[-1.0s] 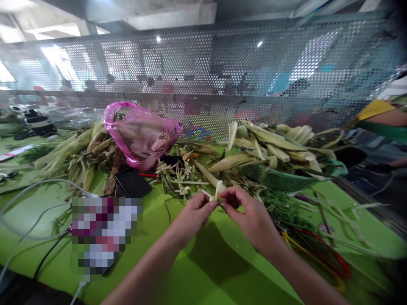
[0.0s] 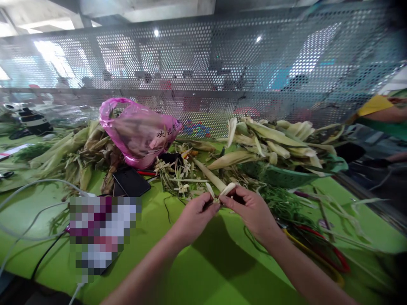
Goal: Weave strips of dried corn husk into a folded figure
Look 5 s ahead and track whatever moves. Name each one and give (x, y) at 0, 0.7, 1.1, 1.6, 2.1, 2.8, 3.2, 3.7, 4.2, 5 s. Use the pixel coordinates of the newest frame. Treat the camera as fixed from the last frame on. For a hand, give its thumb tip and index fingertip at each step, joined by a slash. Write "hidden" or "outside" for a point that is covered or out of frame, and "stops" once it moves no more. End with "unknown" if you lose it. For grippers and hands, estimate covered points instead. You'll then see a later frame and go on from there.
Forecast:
partly woven corn husk figure: (217, 199) (215, 202) (220, 207) (216, 199) (218, 202) (214, 202) (209, 199) (210, 201) (212, 199) (213, 200)
left hand: (222, 204)/(222, 206) (220, 209)/(218, 217) (225, 215)/(224, 223) (220, 201)/(218, 205) (224, 206)/(225, 211) (217, 199)/(214, 207) (212, 194)/(209, 196) (212, 195)/(210, 199) (224, 206)/(216, 203) (214, 199)/(211, 209)
right hand: (220, 197)/(221, 198) (220, 199)/(217, 199) (221, 198)/(223, 200) (222, 192)/(220, 192) (220, 196)/(222, 201) (218, 199)/(224, 207) (215, 202)/(218, 199) (213, 203)/(216, 209) (217, 201)/(217, 203) (218, 205)/(215, 208)

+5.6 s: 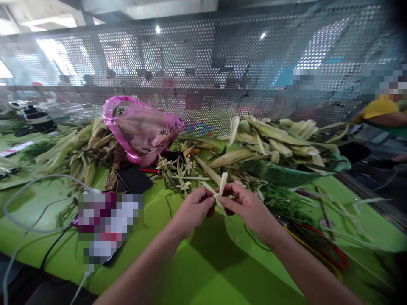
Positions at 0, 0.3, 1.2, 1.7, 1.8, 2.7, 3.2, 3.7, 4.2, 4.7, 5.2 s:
partly woven corn husk figure: (218, 197) (218, 199) (218, 200) (212, 192) (213, 193) (216, 195) (214, 199) (213, 196) (219, 206) (213, 195) (216, 196)
left hand: (218, 197)/(215, 203) (217, 202)/(214, 207) (224, 201)/(220, 204) (216, 194)/(215, 193) (216, 195)/(215, 196) (219, 198)/(218, 202) (218, 207)/(221, 203) (220, 194)/(215, 195) (223, 212)/(229, 210) (214, 193)/(211, 193) (221, 197)/(215, 196)
right hand: (219, 195)/(218, 193) (219, 198)/(220, 199) (224, 195)/(222, 189) (215, 197)/(216, 196) (215, 196)/(216, 198) (219, 194)/(219, 198) (218, 196)/(219, 200) (220, 192)/(219, 198) (220, 194)/(224, 202) (217, 195)/(217, 201) (218, 194)/(219, 199)

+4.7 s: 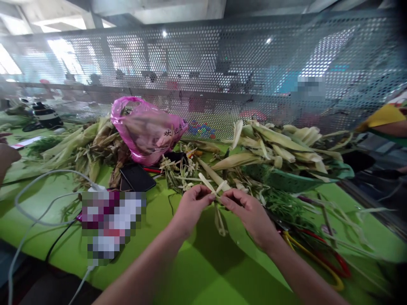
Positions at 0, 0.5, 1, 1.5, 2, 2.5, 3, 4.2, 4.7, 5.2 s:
left hand: (218, 194)/(214, 195) (224, 198)/(218, 198) (218, 200)/(213, 194) (216, 199)/(212, 193) (222, 208)/(223, 195) (219, 195)/(217, 200) (221, 196)/(219, 206) (219, 194)/(215, 200) (218, 193)/(213, 199) (220, 205)/(221, 205)
right hand: (221, 196)/(220, 202) (222, 196)/(222, 201) (221, 199)/(223, 201) (221, 204)/(218, 205) (221, 198)/(223, 203) (222, 196)/(222, 196) (224, 194)/(226, 199) (216, 202)/(209, 202) (217, 203)/(222, 210) (221, 198)/(222, 200)

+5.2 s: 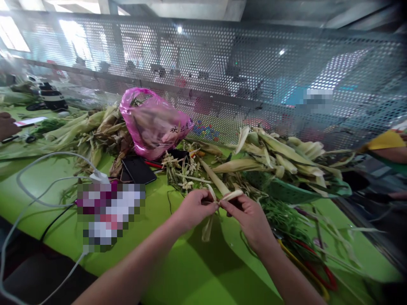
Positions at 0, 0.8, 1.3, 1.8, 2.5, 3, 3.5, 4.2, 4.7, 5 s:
partly woven corn husk figure: (217, 204) (218, 213) (219, 202) (209, 197) (211, 199) (221, 199) (216, 197) stops
left hand: (219, 206)/(220, 206) (223, 221)/(222, 223) (222, 200)/(218, 204) (217, 192)/(211, 197) (220, 199)/(214, 198) (225, 200)/(222, 198) (221, 195)/(217, 197) (215, 204)/(215, 209) (219, 196)/(217, 200) (218, 199)/(216, 201)
right hand: (222, 200)/(221, 201) (221, 202)/(224, 205) (219, 199)/(221, 202) (217, 208)/(209, 204) (219, 207)/(212, 206) (226, 197)/(226, 198) (221, 199)/(220, 197) (226, 203)/(220, 204) (220, 202)/(226, 199) (221, 198)/(218, 195)

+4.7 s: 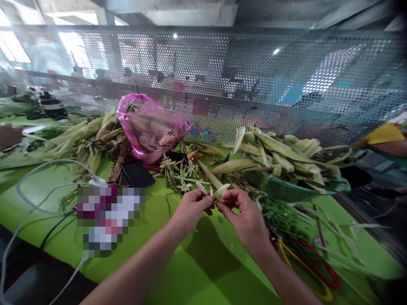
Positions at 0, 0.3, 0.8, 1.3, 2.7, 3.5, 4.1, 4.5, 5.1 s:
partly woven corn husk figure: (214, 197) (212, 198) (209, 204) (215, 200) (218, 206) stops
left hand: (216, 197)/(215, 201) (215, 200)/(214, 202) (214, 210)/(210, 215) (218, 201)/(214, 213) (217, 206)/(216, 211) (218, 205)/(219, 206) (217, 207)/(216, 202) stops
right hand: (218, 203)/(223, 200) (219, 198)/(216, 196) (218, 204)/(213, 205) (218, 202)/(217, 195) (223, 208)/(225, 216) (223, 204)/(222, 208) (222, 202)/(221, 205) (221, 204)/(221, 207) (220, 202)/(222, 203)

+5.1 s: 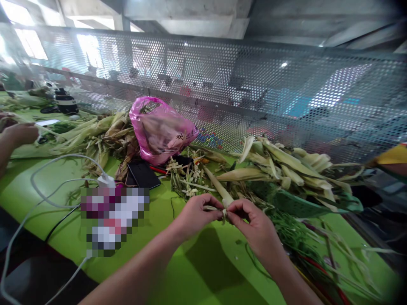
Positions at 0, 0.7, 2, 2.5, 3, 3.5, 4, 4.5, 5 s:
partly woven corn husk figure: (224, 213) (222, 212) (221, 207) (223, 211) (227, 210) (224, 209) (225, 210) (227, 212) (233, 222)
left hand: (225, 215)/(222, 210) (221, 212)/(221, 211) (216, 211)/(219, 211) (219, 214)/(222, 211) (220, 208)/(223, 211) (216, 208)/(225, 209) (219, 207)/(218, 218) (223, 209)/(222, 220) (229, 221)/(227, 232)
right hand: (227, 211)/(229, 212) (226, 209)/(224, 213) (224, 212)/(222, 206) (228, 213)/(225, 208) (229, 215)/(227, 204) (227, 211)/(228, 202) (232, 214)/(227, 201) (237, 208)/(230, 202) (234, 206)/(234, 208)

